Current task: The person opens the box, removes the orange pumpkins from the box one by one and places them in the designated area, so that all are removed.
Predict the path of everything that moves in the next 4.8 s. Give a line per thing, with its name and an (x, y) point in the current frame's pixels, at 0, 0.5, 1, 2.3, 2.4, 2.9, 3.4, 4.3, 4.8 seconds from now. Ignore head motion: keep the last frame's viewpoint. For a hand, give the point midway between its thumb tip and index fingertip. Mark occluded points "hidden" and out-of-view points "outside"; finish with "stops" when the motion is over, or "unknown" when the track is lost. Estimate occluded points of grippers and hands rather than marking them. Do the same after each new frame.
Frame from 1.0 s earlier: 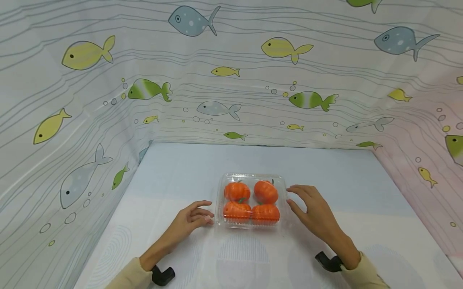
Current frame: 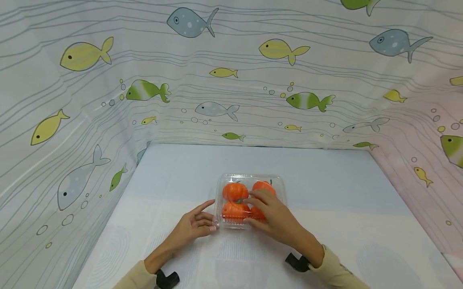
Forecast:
right hand: (240, 214) (224, 222) (224, 219) (223, 215) (223, 215) (225, 216) (240, 214) (266, 215) (271, 215)

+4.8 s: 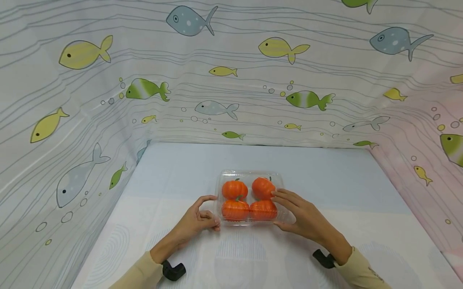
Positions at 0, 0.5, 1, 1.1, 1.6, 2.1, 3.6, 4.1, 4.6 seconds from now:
clear plastic clamshell box: (250, 198) (250, 198) (250, 197) (250, 197) (250, 197) (251, 197) (251, 194) (251, 190) (251, 187)
right hand: (271, 214) (270, 211) (270, 210) (270, 210) (269, 210) (272, 206) (289, 171) (289, 159) (286, 153)

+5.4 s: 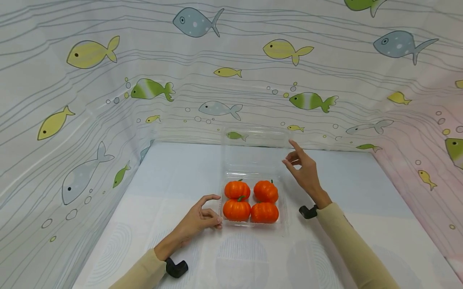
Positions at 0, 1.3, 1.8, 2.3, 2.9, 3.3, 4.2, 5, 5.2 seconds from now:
right hand: (283, 152) (276, 165) (275, 166) (275, 167) (275, 166) (274, 172) (267, 196) (258, 211) (258, 213)

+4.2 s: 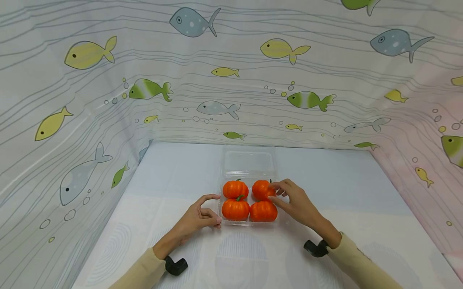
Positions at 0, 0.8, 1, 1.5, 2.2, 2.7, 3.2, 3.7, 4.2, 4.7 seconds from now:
small orange pumpkin: (263, 212) (263, 212) (263, 212) (264, 212) (269, 209) (274, 198) (282, 191) (287, 185) (291, 179) (295, 175)
right hand: (265, 195) (256, 209) (257, 211) (257, 208) (262, 209) (268, 200) (277, 192) (284, 186) (287, 179) (292, 176)

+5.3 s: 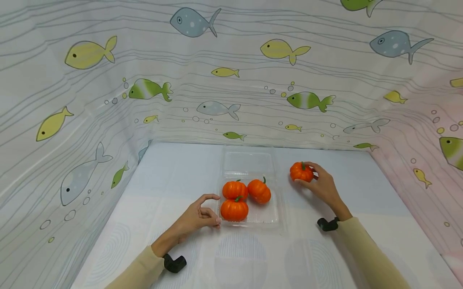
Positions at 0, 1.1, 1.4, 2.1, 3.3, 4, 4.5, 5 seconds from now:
right hand: (297, 173) (301, 172) (301, 170) (295, 167) (264, 184) (255, 192) (251, 189) (250, 190)

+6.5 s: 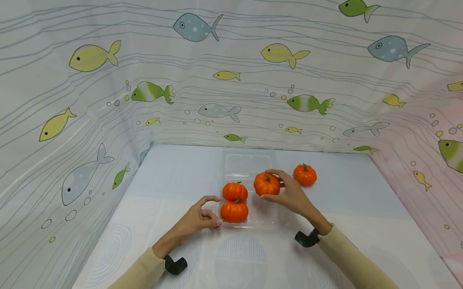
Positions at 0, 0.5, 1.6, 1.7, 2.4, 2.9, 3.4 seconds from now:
small orange pumpkin: (267, 185) (275, 183) (303, 179) (305, 179) (324, 180) (332, 180) (333, 176)
right hand: (260, 186) (267, 184) (295, 178) (298, 178) (319, 178) (327, 177) (329, 174)

